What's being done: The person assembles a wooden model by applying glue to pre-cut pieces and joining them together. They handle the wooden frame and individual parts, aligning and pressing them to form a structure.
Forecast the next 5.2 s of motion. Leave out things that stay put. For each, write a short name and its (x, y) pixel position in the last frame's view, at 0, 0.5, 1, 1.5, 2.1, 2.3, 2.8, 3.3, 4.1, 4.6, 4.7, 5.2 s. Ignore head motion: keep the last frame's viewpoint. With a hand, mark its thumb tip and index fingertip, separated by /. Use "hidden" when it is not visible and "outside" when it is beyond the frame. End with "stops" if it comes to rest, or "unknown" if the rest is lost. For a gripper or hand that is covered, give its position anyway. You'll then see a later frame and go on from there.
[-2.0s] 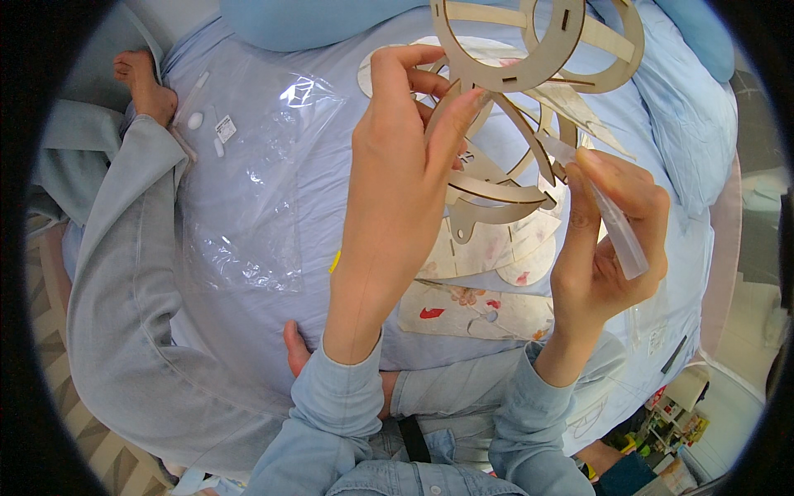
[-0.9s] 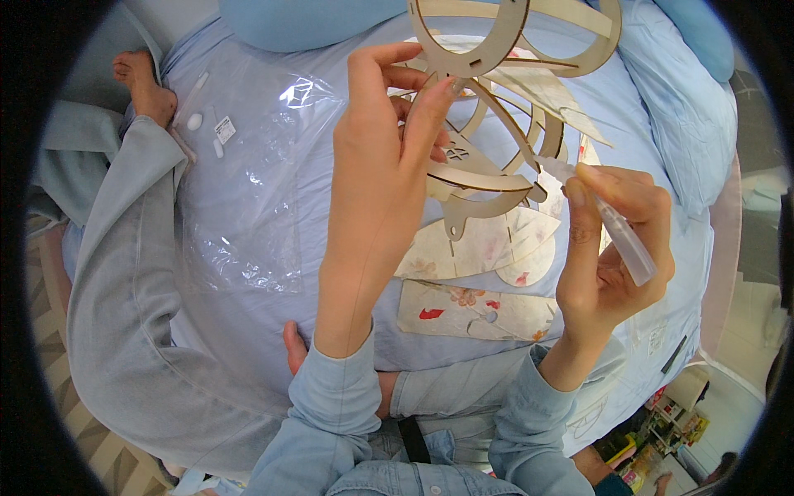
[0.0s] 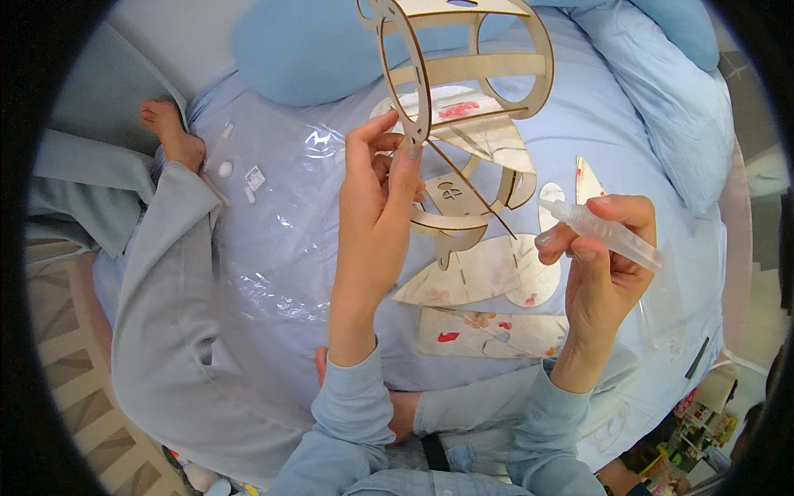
wooden lantern frame with floral paper: (469, 118) (470, 120) (490, 129) (502, 138) (512, 145) (500, 137) (478, 120) (468, 112) (478, 128) (492, 159) (489, 166) (470, 169)
translucent glue tube: (605, 233) (652, 260) (542, 261) (533, 243) (536, 243) (533, 257) (545, 278) (578, 289) (619, 253) (576, 203) (574, 203) (565, 202)
left hand: (408, 149)/(403, 120) (423, 155)/(406, 121) (447, 160)/(425, 123) (460, 169)/(438, 125) (458, 175)/(445, 125) (448, 172)/(433, 125) (430, 148)/(416, 113) (421, 144)/(407, 112) (421, 166)/(408, 121) (422, 215)/(396, 141) (424, 224)/(393, 151) (444, 236)/(386, 161)
right hand: (592, 231)/(590, 201) (631, 241)/(629, 218) (463, 244)/(519, 244) (470, 228)/(511, 214) (488, 217)/(518, 216) (484, 224)/(513, 230) (493, 251)/(523, 265) (522, 271)/(550, 289) (589, 197)/(634, 211) (532, 191)/(576, 180) (527, 194)/(572, 181) (511, 210)/(561, 179)

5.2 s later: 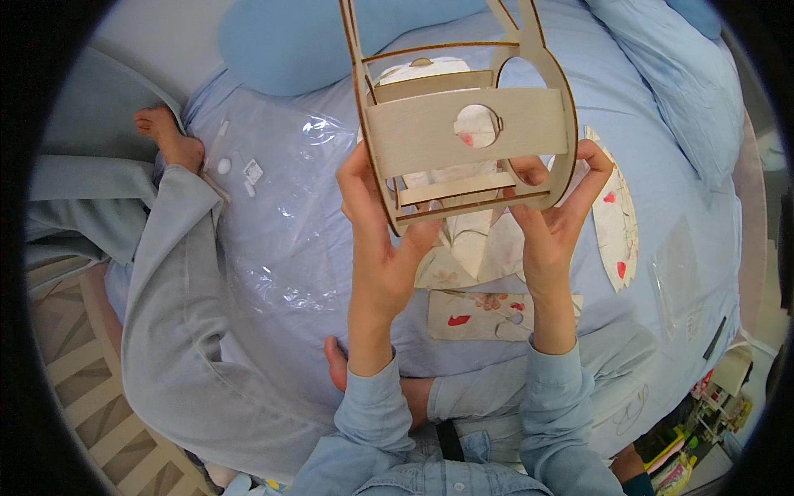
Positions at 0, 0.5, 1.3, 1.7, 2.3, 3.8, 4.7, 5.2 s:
wooden lantern frame with floral paper: (465, 143) (443, 117) (462, 123) (464, 146) (454, 153) (439, 146) (447, 142) (447, 135)
left hand: (440, 215)/(377, 141) (413, 173)/(373, 119) (414, 191)/(381, 132) (400, 215)/(381, 147) (401, 199)/(377, 150) (407, 205)/(406, 212) (410, 200)/(411, 206) (407, 196)/(408, 201)
right hand: (513, 184)/(567, 148) (498, 171)/(564, 131) (501, 180)/(564, 136) (500, 192)/(557, 132) (494, 181)/(536, 130) (480, 182)/(522, 131) (483, 184)/(526, 128) (488, 185)/(527, 129)

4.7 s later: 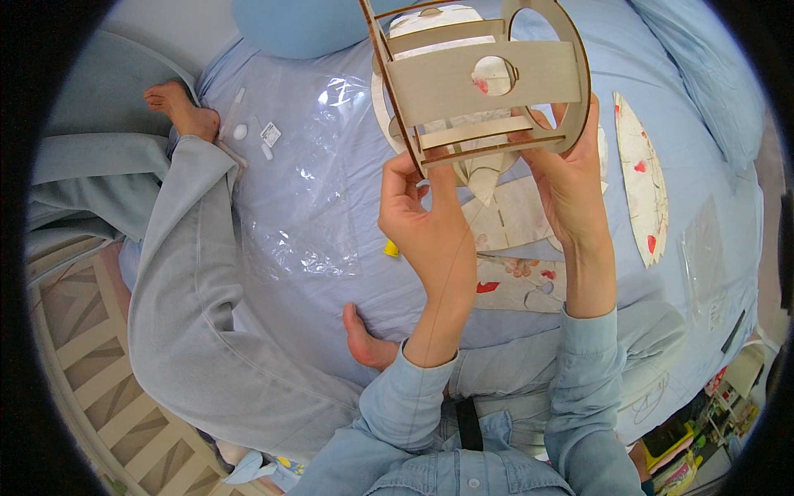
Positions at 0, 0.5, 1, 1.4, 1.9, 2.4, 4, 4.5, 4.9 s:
wooden lantern frame with floral paper: (478, 89) (477, 82) (479, 86) (477, 87) (478, 83) (478, 76) (481, 57) (476, 60) (479, 64)
left hand: (438, 149)/(439, 156) (435, 145)/(436, 151) (437, 154)/(431, 160) (434, 156)/(425, 141) (444, 158)/(433, 146) (443, 159)/(434, 143) (459, 149)/(435, 109) (451, 150)/(430, 115) (449, 153)/(430, 120)
right hand: (516, 133)/(559, 81) (522, 134)/(559, 81) (512, 133)/(561, 84) (512, 133)/(565, 84) (512, 138)/(565, 81) (508, 132)/(565, 80) (521, 115)/(568, 103) (508, 120)/(560, 101) (497, 132)/(555, 103)

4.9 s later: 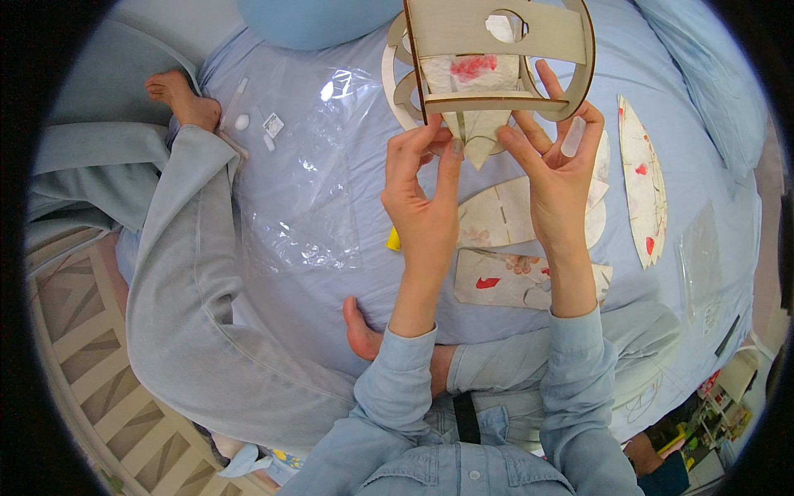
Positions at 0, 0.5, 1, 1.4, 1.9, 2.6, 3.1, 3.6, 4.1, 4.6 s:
wooden lantern frame with floral paper: (489, 62) (486, 61) (488, 64) (484, 66) (483, 66) (472, 63) (479, 64) (477, 67) (473, 65) (479, 61)
translucent glue tube: (573, 136) (569, 138) (588, 159) (582, 161) (578, 159) (569, 159) (564, 162) (556, 160) (562, 158) (575, 145)
left hand: (455, 148)/(438, 116) (457, 154)/(435, 111) (461, 155)/(440, 118) (463, 158)/(441, 122) (460, 157)/(438, 121) (462, 162)/(434, 119) (460, 162)/(431, 114) (463, 159)/(436, 126) (463, 164)/(420, 128) (446, 143)/(424, 131)
right hand: (504, 129)/(562, 104) (500, 136)/(560, 110) (553, 127)/(584, 132) (523, 134)/(578, 132) (508, 136)/(573, 131) (490, 149)/(563, 131) (487, 151)/(554, 133) (486, 151)/(547, 132) (500, 147)/(555, 131) (520, 125)/(570, 119)

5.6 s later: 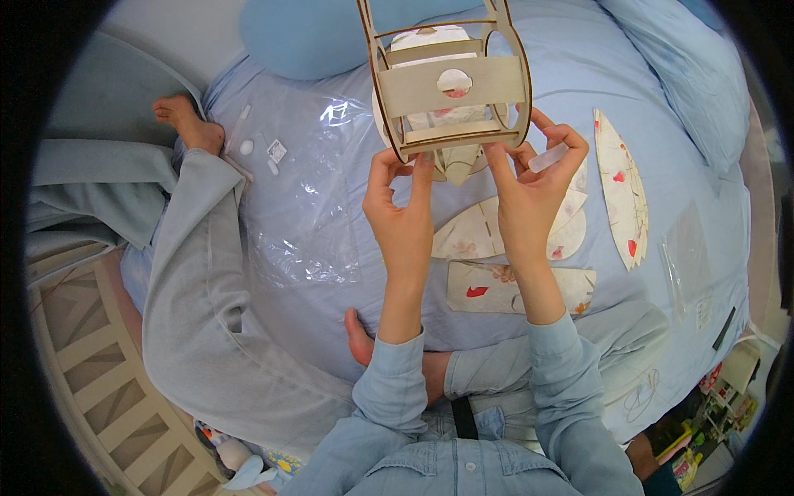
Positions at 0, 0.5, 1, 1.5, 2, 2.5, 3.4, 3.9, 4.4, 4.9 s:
translucent glue tube: (550, 156) (544, 151) (553, 145) (576, 143) (571, 143) (566, 143) (550, 145) stops
left hand: (429, 156)/(419, 159) (425, 155)/(417, 161) (413, 160)/(413, 154) (354, 159)/(364, 158) (358, 157)/(381, 183) (385, 158)/(404, 167) (385, 160)/(398, 197) (410, 168)/(409, 183) (394, 164)/(419, 168) (417, 184)/(429, 190)
right hand: (488, 142)/(544, 127) (489, 140)/(540, 126) (507, 136)/(549, 120) (553, 118)/(565, 120) (548, 120)/(559, 121) (542, 123)/(554, 121) (518, 133)/(534, 121) stops

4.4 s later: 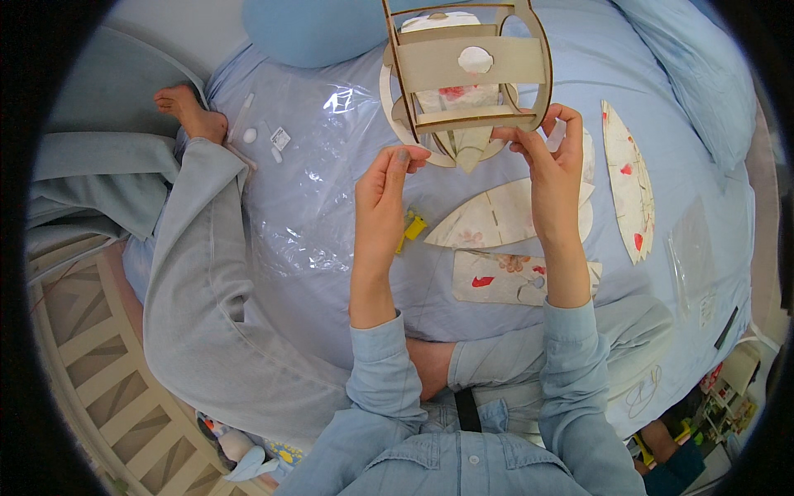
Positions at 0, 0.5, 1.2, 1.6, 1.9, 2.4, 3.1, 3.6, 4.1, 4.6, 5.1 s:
wooden lantern frame with floral paper: (466, 76) (466, 76) (460, 77) (448, 77) (437, 78) (420, 79) (425, 79) (440, 80) (464, 81) (471, 78) (474, 79)
translucent glue tube: (556, 135) (558, 133) (572, 131) (545, 132) (543, 131) (536, 131) (538, 132) (564, 128) (558, 49) hidden hidden
left hand: (401, 151)/(426, 155) (425, 171)/(437, 178) (445, 175)/(437, 172) (450, 140)/(433, 138) (470, 130)/(448, 129) (468, 129)/(441, 122) (472, 141)/(441, 125) (478, 143)/(441, 136) (487, 147)/(449, 143) stops
right hand: (524, 123)/(541, 112) (528, 121)/(543, 112) (533, 120)/(553, 109) (500, 127)/(530, 111) (498, 127)/(526, 108) (489, 127)/(522, 109) (490, 131)/(520, 113) (524, 112)/(550, 102) (515, 70)/(536, 36) (495, 60)/(516, 26) (486, 80)/(503, 14)

